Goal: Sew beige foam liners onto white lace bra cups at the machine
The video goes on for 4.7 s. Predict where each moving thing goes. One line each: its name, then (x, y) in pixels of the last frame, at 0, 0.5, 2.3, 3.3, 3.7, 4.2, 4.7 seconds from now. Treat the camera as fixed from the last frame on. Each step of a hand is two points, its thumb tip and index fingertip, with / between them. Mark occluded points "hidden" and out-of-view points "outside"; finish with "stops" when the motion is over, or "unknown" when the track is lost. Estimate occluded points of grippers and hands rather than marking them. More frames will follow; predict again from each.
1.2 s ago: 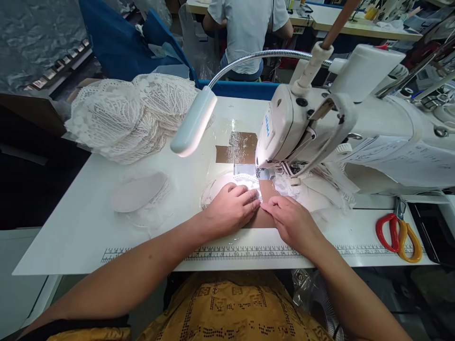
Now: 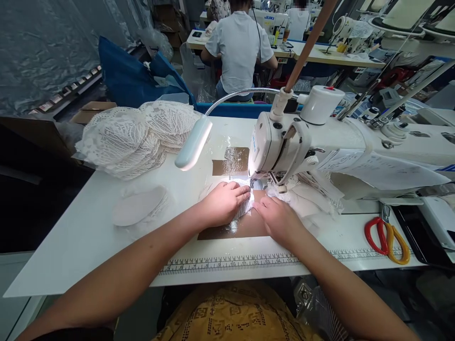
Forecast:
white lace bra cup with beige foam liner: (229, 200) (227, 189) (232, 207) (232, 197) (232, 195) (231, 189) (230, 186)
right hand: (270, 214)/(258, 214) (264, 204)/(253, 199) (265, 200)/(253, 195) (262, 200)/(251, 194) (262, 203)/(251, 195) (262, 202)/(251, 198) (262, 198)/(252, 193)

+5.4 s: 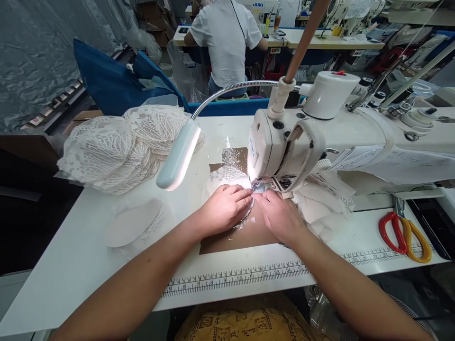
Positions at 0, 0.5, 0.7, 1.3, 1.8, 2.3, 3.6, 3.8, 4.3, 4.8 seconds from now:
white lace bra cup with beige foam liner: (230, 191) (231, 193) (232, 193) (229, 192) (229, 187) (227, 179) (212, 173) stops
white lace bra cup with beige foam liner: (135, 224) (135, 224) (135, 224) (135, 224) (135, 224) (135, 224) (245, 230) (244, 222) (242, 225) (233, 219)
left hand: (249, 208)/(255, 201) (250, 205)/(252, 193) (250, 205)/(251, 192) (247, 209)/(253, 205) (249, 202)/(252, 194) (241, 190)/(242, 180) (242, 209)/(249, 198) (240, 198)/(243, 195) (251, 213)/(252, 198) (245, 210)/(253, 194)
right hand: (266, 205)/(254, 197) (266, 203)/(255, 197) (267, 204)/(256, 197) (268, 211)/(254, 206) (266, 204)/(254, 197) (265, 205)/(253, 198) (262, 213)/(259, 217) (260, 213)/(259, 217) (260, 210)/(255, 203) (261, 206)/(255, 198)

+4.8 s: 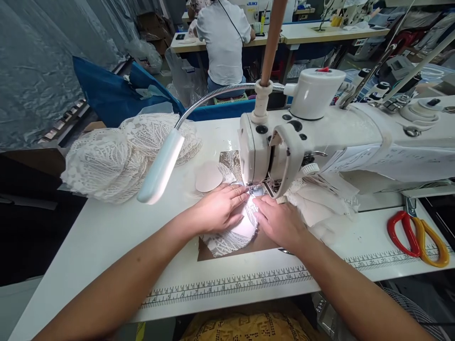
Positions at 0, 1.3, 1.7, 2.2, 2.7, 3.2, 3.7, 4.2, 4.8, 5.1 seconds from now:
white lace bra cup with beige foam liner: (231, 224) (229, 216) (229, 212) (227, 205) (227, 199) stops
left hand: (242, 215)/(250, 198) (245, 212)/(254, 207) (243, 209)/(252, 201) (243, 206)/(252, 198) (242, 213)/(245, 203) (239, 204)/(233, 211) (237, 219)/(249, 206) (237, 214)/(247, 202) (236, 218)/(248, 214) (238, 219)/(249, 216)
right hand: (259, 210)/(253, 202) (262, 207)/(254, 208) (264, 207)/(252, 198) (264, 208)/(251, 199) (265, 207)/(254, 200) (268, 210)/(251, 202) (268, 213)/(252, 205) (268, 211)/(251, 200) (267, 220)/(252, 220) (267, 220)/(252, 220)

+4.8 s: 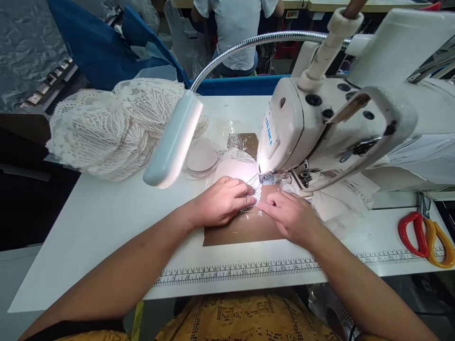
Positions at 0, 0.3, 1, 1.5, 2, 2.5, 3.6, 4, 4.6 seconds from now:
white lace bra cup with beige foam liner: (237, 182) (237, 182) (237, 180) (236, 177) (234, 172) (233, 168) (233, 193) (233, 192) (234, 189)
left hand: (245, 205)/(258, 203) (247, 207)/(258, 204) (251, 201)/(261, 192) (253, 199)/(261, 189) (249, 191)/(259, 185) (249, 190)/(258, 180) (258, 209)/(255, 208) (257, 207)/(261, 200) (255, 202)/(260, 195)
right hand: (276, 210)/(260, 209) (277, 210)/(260, 208) (276, 211)/(264, 214) (276, 206)/(263, 204) (279, 199)/(261, 189) (277, 199)/(261, 191) (267, 210)/(267, 215) (269, 211)/(266, 214) (270, 205)/(265, 208)

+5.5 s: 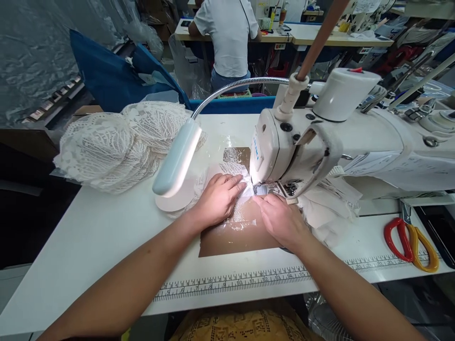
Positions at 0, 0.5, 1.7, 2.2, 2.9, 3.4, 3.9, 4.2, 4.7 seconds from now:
white lace bra cup with beige foam liner: (223, 192) (212, 190) (226, 259) (227, 266) (231, 261) (245, 271) (242, 276) (242, 276) (244, 271)
small dark metal thread snips: (286, 250) (290, 251) (273, 223) (255, 224) (261, 220) (263, 225) (258, 224) (259, 231) (266, 225)
left hand: (236, 195)/(246, 187) (232, 192)/(236, 190) (241, 230)/(241, 226) (246, 236)/(240, 241) (222, 235)/(235, 218) (233, 267)/(229, 258) (249, 242)/(251, 239) (252, 245)/(250, 245) (229, 230)/(226, 225)
right hand: (266, 209)/(252, 198) (290, 245)/(282, 240) (266, 231)/(253, 217) (246, 233)/(243, 227) (250, 239)/(253, 233) (251, 237)/(250, 236) (257, 235)/(250, 227) (250, 242)/(247, 235) (252, 236)/(251, 217)

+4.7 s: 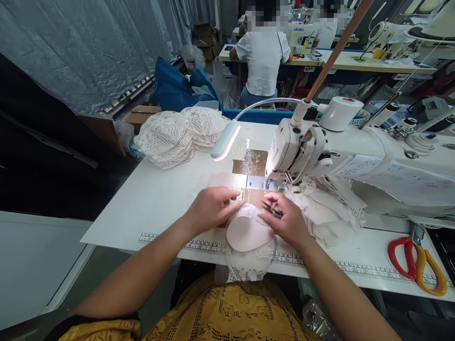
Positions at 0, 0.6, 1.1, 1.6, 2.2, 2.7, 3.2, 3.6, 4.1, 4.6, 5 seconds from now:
white lace bra cup with beige foam liner: (221, 183) (225, 210) (223, 213) (227, 213) (230, 213) (228, 217) (226, 226) (190, 240) (107, 99) (152, 133) (184, 124)
white lace bra cup with beige foam liner: (250, 234) (277, 244) (277, 244) (277, 244) (277, 244) (277, 244) (277, 243) (255, 238) (179, 112) (202, 118) (202, 118)
small dark metal thread snips: (272, 210) (267, 201) (254, 198) (255, 199) (256, 201) (254, 203) (288, 223) (275, 219) (195, 118) (231, 173) (291, 240)
left hand: (243, 202)/(241, 202) (243, 193)/(239, 196) (239, 200)/(236, 200) (246, 201)/(250, 204) (249, 203)/(243, 208) (250, 207)/(233, 208) (240, 214)/(237, 212) (199, 224)/(203, 223) (118, 111)/(121, 100) (177, 144)/(170, 123) (220, 176)/(231, 158)
right hand: (259, 213)/(260, 201) (256, 209)/(254, 200) (245, 203)/(249, 203) unknown

